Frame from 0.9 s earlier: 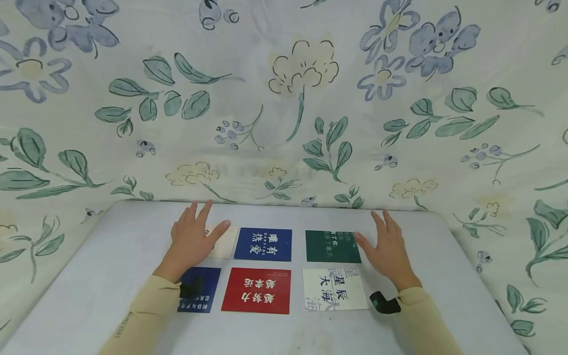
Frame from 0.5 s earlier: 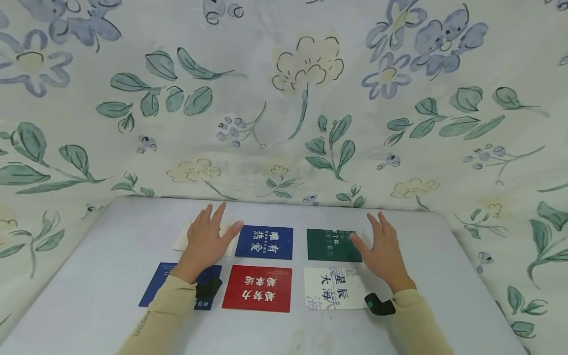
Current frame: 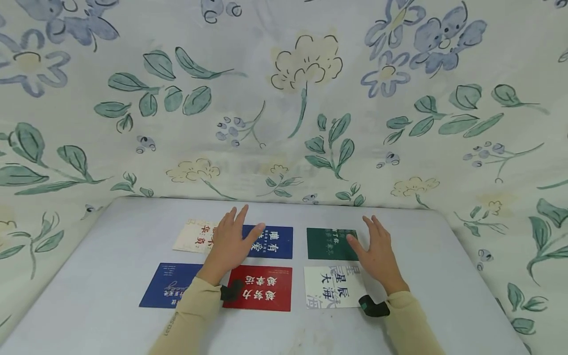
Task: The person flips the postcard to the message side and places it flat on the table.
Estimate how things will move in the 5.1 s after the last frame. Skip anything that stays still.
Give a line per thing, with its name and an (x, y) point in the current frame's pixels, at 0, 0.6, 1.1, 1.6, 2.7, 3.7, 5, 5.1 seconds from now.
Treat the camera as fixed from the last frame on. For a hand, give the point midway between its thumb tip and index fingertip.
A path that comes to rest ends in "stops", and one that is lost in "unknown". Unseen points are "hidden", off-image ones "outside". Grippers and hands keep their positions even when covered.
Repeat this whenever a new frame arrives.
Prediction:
dark green postcard: (334, 245) (334, 245) (334, 245) (334, 245) (332, 244) (333, 238) (333, 233) (332, 232)
left hand: (241, 216) (269, 215) (287, 218) (298, 228) (303, 235) (303, 233) (299, 227) (299, 227)

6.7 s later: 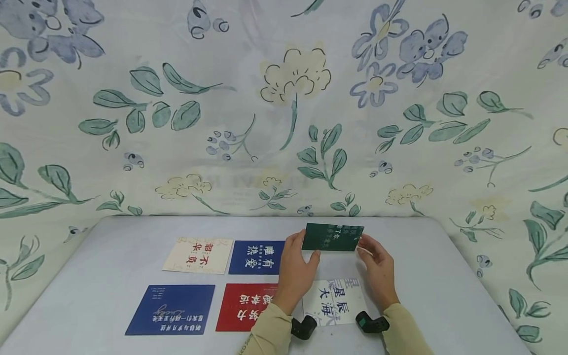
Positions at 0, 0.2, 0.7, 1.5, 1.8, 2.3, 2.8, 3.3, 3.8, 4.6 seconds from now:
left hand: (297, 238) (297, 238) (296, 239) (295, 241) (294, 241) (294, 240) (295, 241) (296, 246) (296, 249) (295, 250)

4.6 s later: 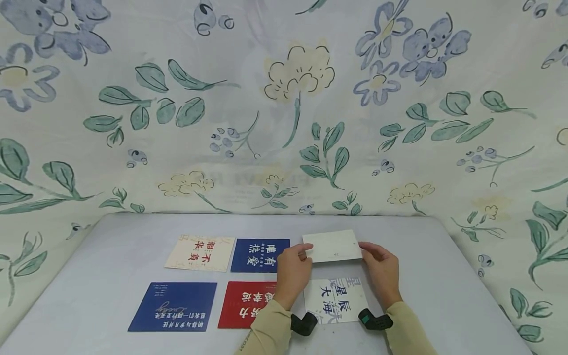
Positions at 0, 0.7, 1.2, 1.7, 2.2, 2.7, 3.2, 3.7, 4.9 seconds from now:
left hand: (297, 249) (298, 251) (299, 251) (300, 252) (301, 252) (303, 253) (306, 249) (302, 252) (300, 285)
right hand: (347, 246) (344, 249) (343, 251) (341, 252) (341, 252) (342, 250) (343, 247) (341, 247) (351, 280)

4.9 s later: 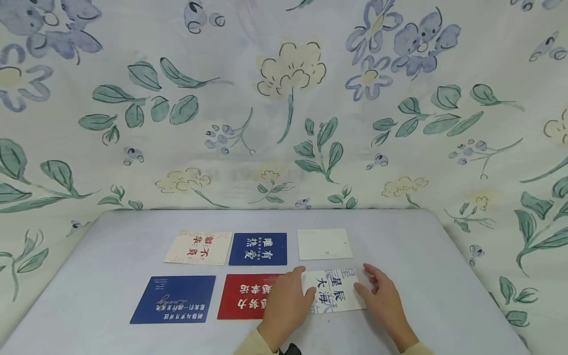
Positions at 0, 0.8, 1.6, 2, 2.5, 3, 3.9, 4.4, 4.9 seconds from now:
white postcard with blue calligraphy: (333, 291) (332, 291) (334, 292) (335, 291) (336, 289) (334, 287) (333, 284) (333, 283) (335, 279)
left hand: (295, 277) (300, 288) (302, 289) (300, 286) (299, 281) (295, 278) (292, 272) stops

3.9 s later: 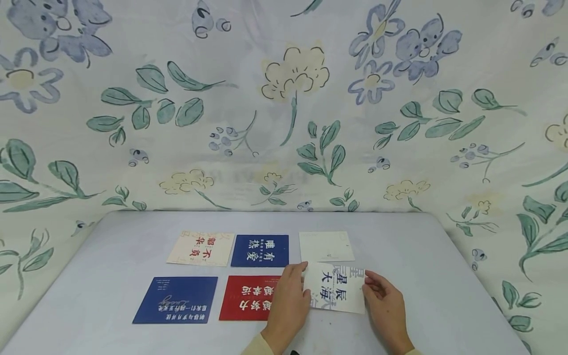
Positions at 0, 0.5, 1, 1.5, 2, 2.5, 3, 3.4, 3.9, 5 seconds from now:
white postcard with blue calligraphy: (335, 287) (335, 286) (336, 282) (336, 279) (338, 277) (340, 273) (341, 270) (341, 269) (342, 269) (342, 273)
right hand: (350, 275) (351, 276) (354, 272) (354, 272) (355, 272) (357, 271) (359, 269) (357, 271) (361, 269) (361, 267)

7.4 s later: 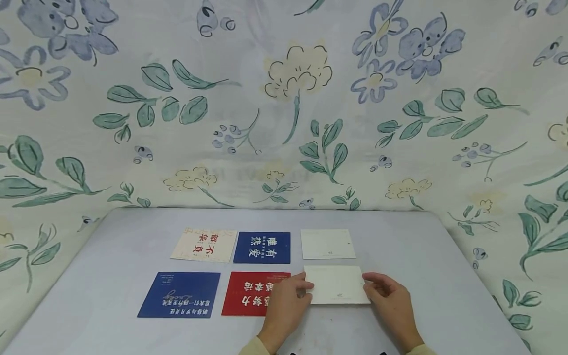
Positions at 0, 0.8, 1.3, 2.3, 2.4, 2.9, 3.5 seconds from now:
left hand: (298, 287) (300, 291) (300, 291) (290, 280) (287, 280) (269, 274) (244, 270)
right hand: (349, 279) (348, 280) (348, 280) (339, 279) (336, 280) (316, 280) (298, 283)

